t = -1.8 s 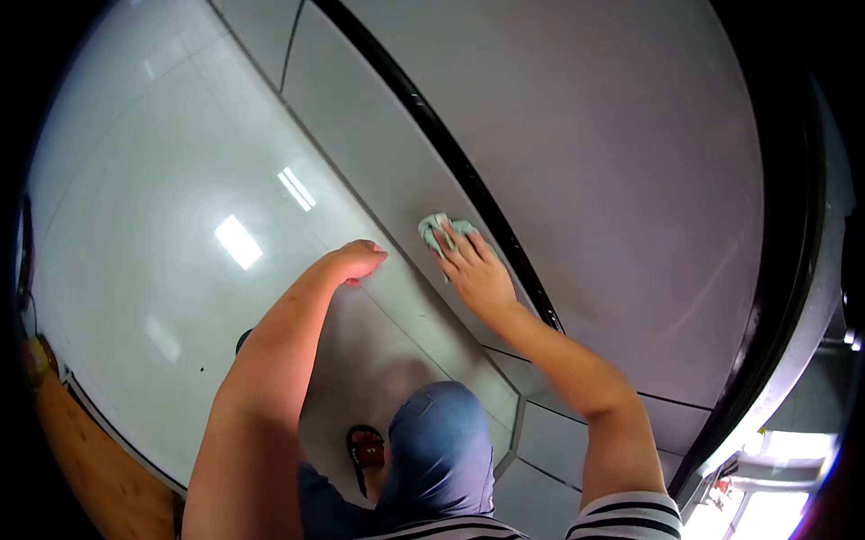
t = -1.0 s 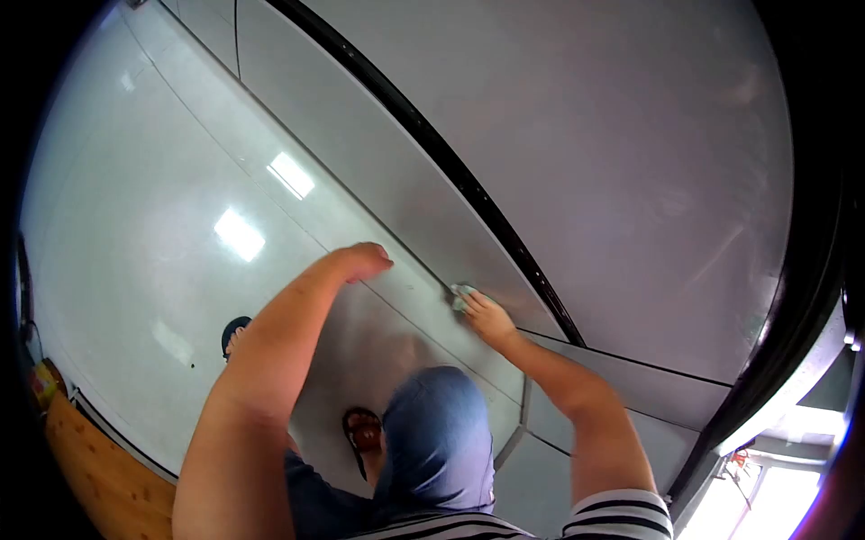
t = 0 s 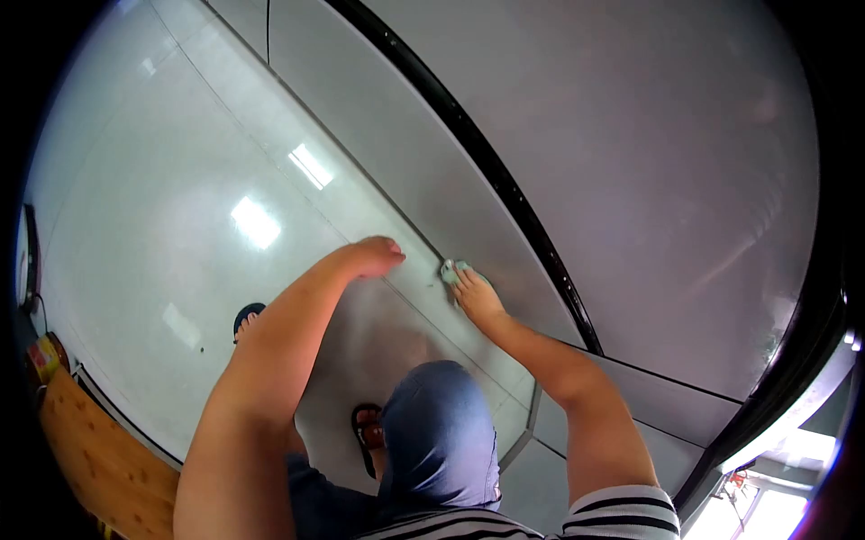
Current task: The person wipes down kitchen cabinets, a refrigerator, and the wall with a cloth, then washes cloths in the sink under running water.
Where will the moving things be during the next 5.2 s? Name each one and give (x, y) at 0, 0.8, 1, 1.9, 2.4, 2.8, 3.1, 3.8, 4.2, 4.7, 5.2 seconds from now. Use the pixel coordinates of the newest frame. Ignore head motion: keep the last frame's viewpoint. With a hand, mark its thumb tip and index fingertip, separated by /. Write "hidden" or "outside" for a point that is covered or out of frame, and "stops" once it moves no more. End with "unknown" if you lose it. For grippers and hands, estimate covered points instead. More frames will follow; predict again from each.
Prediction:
light green cloth: (454, 271) (469, 297) (453, 298) (443, 295) (430, 260) (458, 290) (394, 229) hidden hidden hidden hidden
left hand: (403, 260)/(396, 259) (418, 262)/(413, 261) (414, 268)/(408, 269) (408, 258)/(407, 261) (407, 254)/(408, 256) (392, 237)/(393, 240) (378, 181)/(361, 188) unknown
right hand: (463, 298)/(455, 279) (468, 312)/(462, 298) (460, 301)/(458, 294) (457, 292)/(450, 290) (446, 261)/(442, 258) (477, 290)/(474, 283) (407, 224)/(405, 222) unknown

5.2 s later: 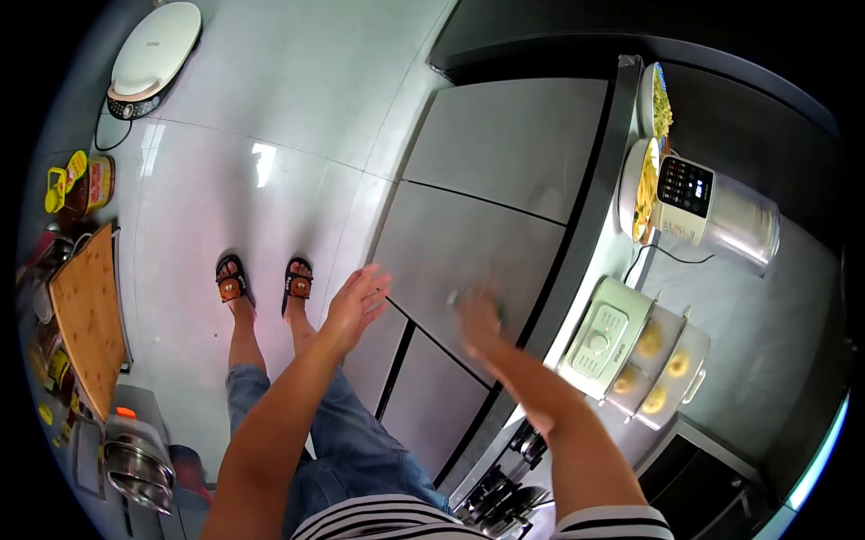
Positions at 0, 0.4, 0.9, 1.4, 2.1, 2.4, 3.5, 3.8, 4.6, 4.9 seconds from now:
light green cloth: (473, 305) (478, 230) (458, 213) (436, 197) (389, 263) (409, 184) (466, 235) (544, 180) (566, 104) (513, 162)
left hand: (369, 273)/(376, 267) (355, 258)/(364, 256) (349, 250)/(358, 249) (348, 248)/(356, 246) (330, 242)/(336, 242) (326, 239)/(331, 240) (338, 227)/(344, 228) (359, 192)/(367, 192) (438, 88)/(441, 96) (406, 79)/(413, 83)
right hand: (474, 324)/(470, 298) (469, 245)/(469, 222) (447, 227)/(446, 212) (425, 208)/(426, 194) (386, 265)/(386, 254) (401, 190)/(401, 180) (438, 248)/(434, 236) (531, 214)/(540, 182) (550, 113)/(560, 101) (504, 175)/(501, 161)

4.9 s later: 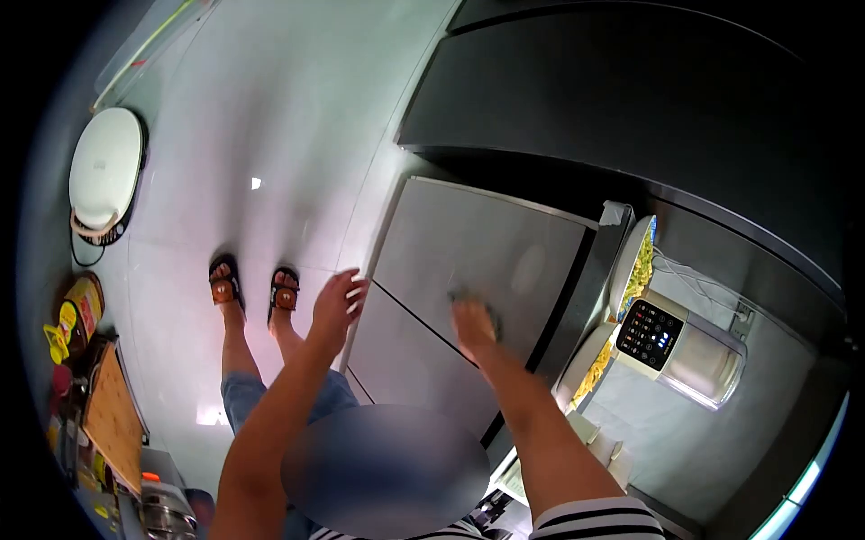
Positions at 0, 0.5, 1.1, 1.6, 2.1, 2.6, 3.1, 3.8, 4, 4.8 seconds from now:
light green cloth: (473, 306) (472, 249) (428, 262) (433, 191) (412, 200) (384, 282) (367, 224) hidden hidden hidden
left hand: (348, 277)/(358, 272) (360, 267)/(368, 263) (352, 253)/(359, 251) (334, 247)/(340, 245) (323, 236)/(328, 236) (310, 240)/(316, 240) (320, 234)/(321, 219) unknown
right hand: (462, 325)/(461, 304) (467, 269)/(469, 249) (423, 274)/(424, 261) (426, 201)/(427, 188) (407, 209)/(407, 196) (379, 291)/(376, 285) (388, 215)/(368, 206) (829, 212)/(828, 172) unknown

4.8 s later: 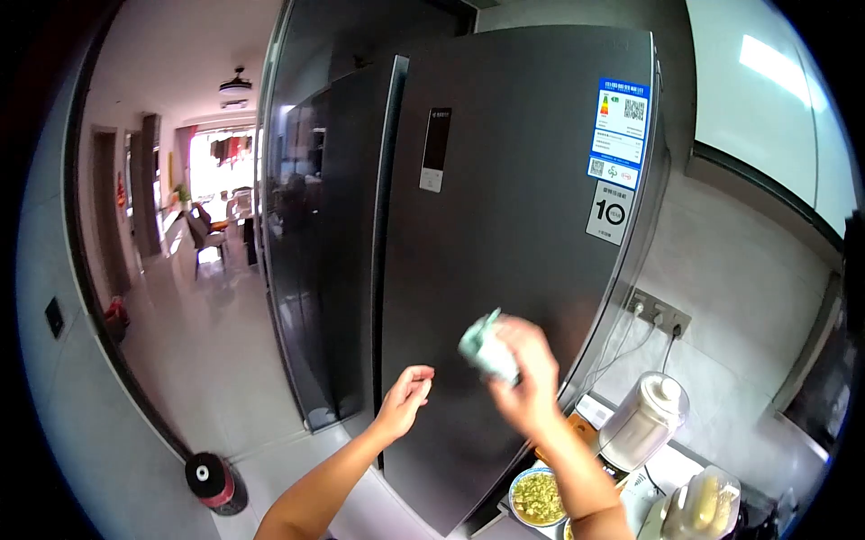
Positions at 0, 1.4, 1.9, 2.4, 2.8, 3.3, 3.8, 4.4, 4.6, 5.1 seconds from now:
light green cloth: (488, 348) (390, 131) (441, 243) (512, 361) (550, 335) (458, 357) (426, 335) (383, 308) (383, 374) (378, 368)
left hand: (429, 382)/(431, 374) (371, 245)/(375, 229) (363, 287)/(369, 273) (400, 359)/(408, 356) (416, 390)/(423, 388) (402, 415)/(408, 412) (382, 415)/(388, 414) (361, 406)/(367, 406) (354, 407)/(360, 408) (350, 403)/(356, 404)
right hand: (495, 366)/(495, 332) (394, 146)/(385, 137) (434, 272)/(424, 250) (501, 389)/(495, 360) (544, 363)/(535, 330) (460, 384)/(452, 365) (427, 359)/(422, 343) (384, 325)/(379, 312) (384, 388)/(380, 375) (382, 382)/(377, 368)

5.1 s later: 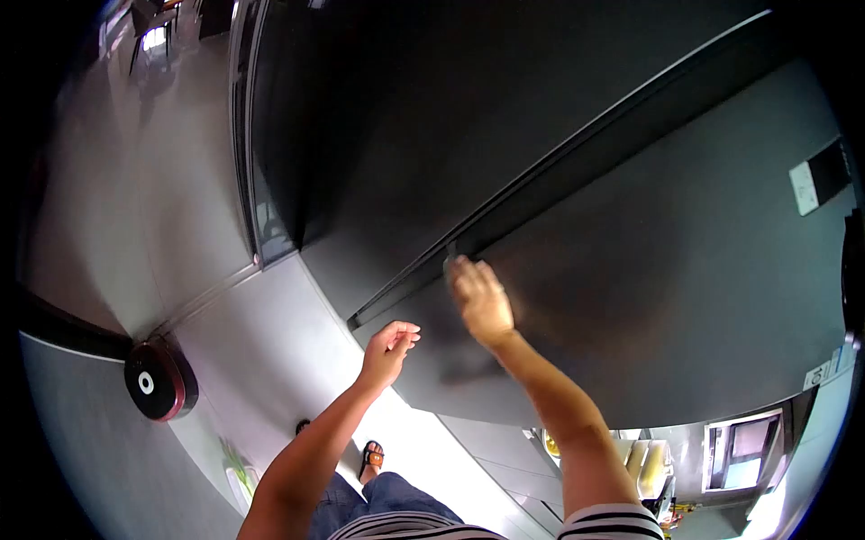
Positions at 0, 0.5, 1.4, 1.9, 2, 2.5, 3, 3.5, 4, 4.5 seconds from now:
light green cloth: (456, 270) (463, 329) (419, 332) (461, 400) (446, 367) (453, 386) (498, 390) (428, 355) (380, 323) (399, 338)
left hand: (410, 335)/(416, 333) (402, 367)/(409, 366) (411, 408)/(414, 404) (402, 430)/(405, 425) (406, 429)/(409, 424) (409, 428)/(413, 424) (435, 418)/(439, 414) (410, 433)/(413, 429) (383, 414)/(384, 411) (382, 417)/(383, 414)
right hand: (461, 296)/(454, 271) (470, 356)/(460, 336) (427, 344)/(417, 330) (466, 411)/(458, 400) (450, 377)/(444, 366) (464, 402)/(453, 391) (507, 407)/(496, 392) (438, 368)/(429, 356) (388, 332)/(375, 322) (403, 344)/(396, 334)

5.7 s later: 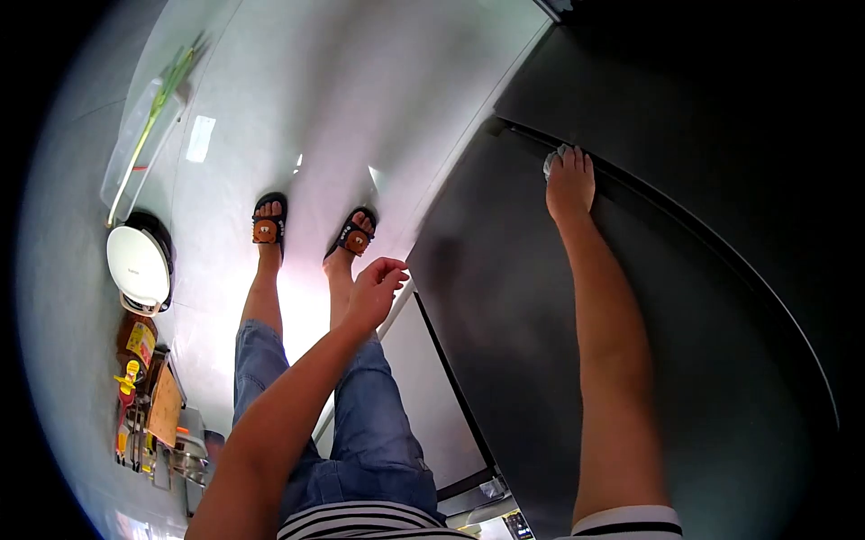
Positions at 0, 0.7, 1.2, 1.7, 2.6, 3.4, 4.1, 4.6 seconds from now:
light green cloth: (558, 162) (521, 155) (507, 149) (468, 174) (445, 211) (418, 284) hidden hidden
left hand: (399, 272)/(406, 270) (400, 247)/(407, 245) (393, 233)/(400, 232) (398, 215)/(404, 215) (395, 215)/(400, 215) (373, 242)/(378, 242) unknown
right hand: (554, 173)/(562, 151) (514, 170)/(522, 154) (503, 158)/(509, 144) (468, 180)/(472, 171) (442, 219)/(450, 207) (411, 295)/(412, 289) unknown

